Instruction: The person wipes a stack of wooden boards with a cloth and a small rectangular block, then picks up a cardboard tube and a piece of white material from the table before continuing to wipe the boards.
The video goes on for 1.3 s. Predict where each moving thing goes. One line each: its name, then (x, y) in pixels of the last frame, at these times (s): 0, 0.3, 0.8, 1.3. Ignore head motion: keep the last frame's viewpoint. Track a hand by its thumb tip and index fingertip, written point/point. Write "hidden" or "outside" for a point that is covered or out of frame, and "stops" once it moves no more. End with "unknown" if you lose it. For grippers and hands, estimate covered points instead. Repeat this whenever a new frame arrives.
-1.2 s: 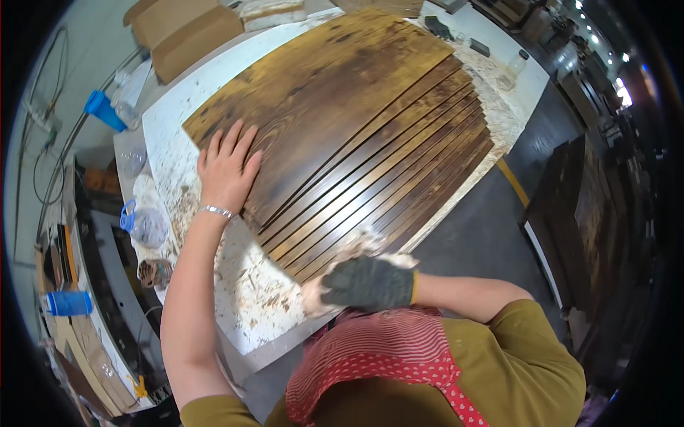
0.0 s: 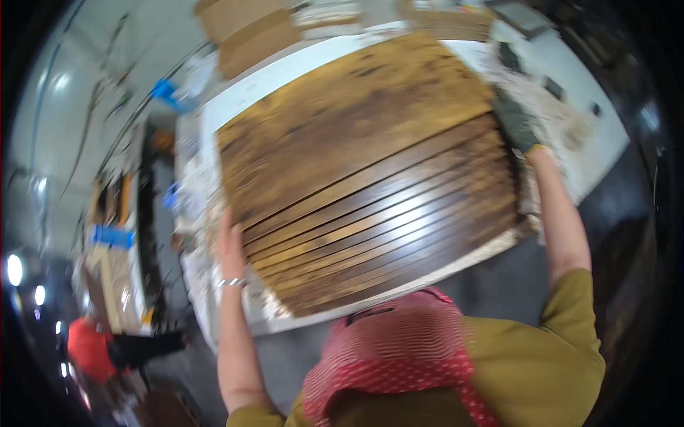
stained white cloth: (527, 181) (556, 182) (547, 174) (547, 174)
left hand: (237, 226)/(229, 210) (227, 225)/(221, 210) (225, 231)/(217, 217) (229, 221)/(228, 205)
right hand: (493, 104)/(495, 89) (533, 146)/(543, 129) (543, 131)/(543, 115) (502, 112)/(505, 100)

